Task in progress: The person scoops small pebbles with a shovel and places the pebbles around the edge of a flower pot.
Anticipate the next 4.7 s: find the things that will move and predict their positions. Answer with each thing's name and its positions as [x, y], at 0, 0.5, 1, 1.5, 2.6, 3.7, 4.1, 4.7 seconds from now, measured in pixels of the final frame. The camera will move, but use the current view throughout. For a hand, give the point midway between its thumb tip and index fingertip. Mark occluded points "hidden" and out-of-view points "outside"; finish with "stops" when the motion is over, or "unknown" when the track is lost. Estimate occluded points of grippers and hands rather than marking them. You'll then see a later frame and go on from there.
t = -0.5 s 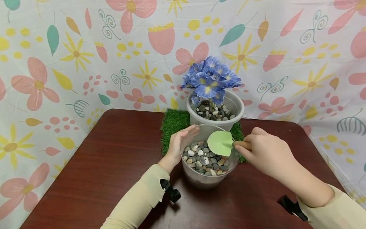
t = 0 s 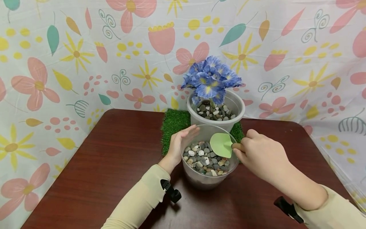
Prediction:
small green shovel with wooden handle: [226, 146] [224, 146] [216, 149] [210, 153] [208, 159] [215, 160] stops
right hand: [245, 152] [238, 150] [234, 154] [227, 157] [226, 163] [233, 159] [236, 157] [236, 159]

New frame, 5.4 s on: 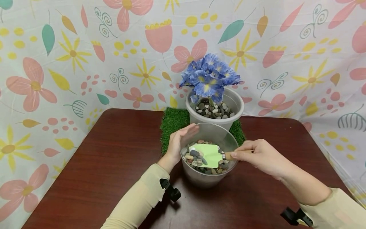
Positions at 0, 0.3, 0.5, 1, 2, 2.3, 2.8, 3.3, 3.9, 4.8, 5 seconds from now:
small green shovel with wooden handle: [215, 156] [212, 156] [212, 155] [213, 153] [217, 146] [219, 144] [219, 141] [220, 135] [223, 127] [235, 118] [241, 115]
scoop of small pebbles: [195, 156] [192, 158] [192, 156] [193, 152] [196, 142] [197, 139] [198, 136] [200, 130] [204, 121] [217, 112] [223, 109]
right hand: [235, 156] [233, 156] [233, 155] [235, 153] [240, 149] [241, 147] [241, 144] [241, 139] [243, 132] [254, 123] [258, 120]

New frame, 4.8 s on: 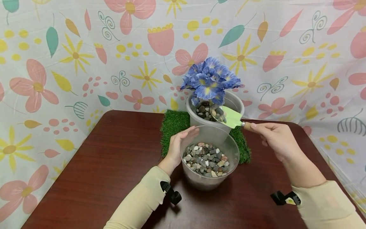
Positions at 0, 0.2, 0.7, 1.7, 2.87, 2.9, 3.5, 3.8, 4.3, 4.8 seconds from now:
small green shovel with wooden handle: [236, 120] [241, 118] [248, 113] [251, 103] [253, 112] [253, 112] [251, 117] [249, 121] [246, 127] [244, 133]
scoop of small pebbles: [217, 114] [224, 112] [233, 109] hidden hidden hidden hidden hidden hidden hidden
right hand: [254, 125] [258, 123] [264, 117] [268, 109] [268, 120] [267, 121] [265, 131] [261, 136] [258, 141] [253, 147]

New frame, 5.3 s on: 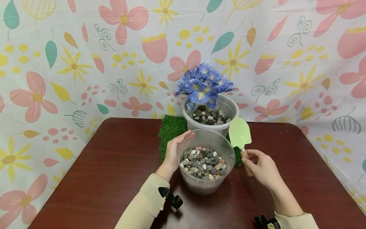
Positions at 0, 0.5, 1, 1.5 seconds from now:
small green shovel with wooden handle: [241, 142] [243, 150] [241, 156] [241, 159]
right hand: [249, 154] [250, 165] [249, 170] [248, 172]

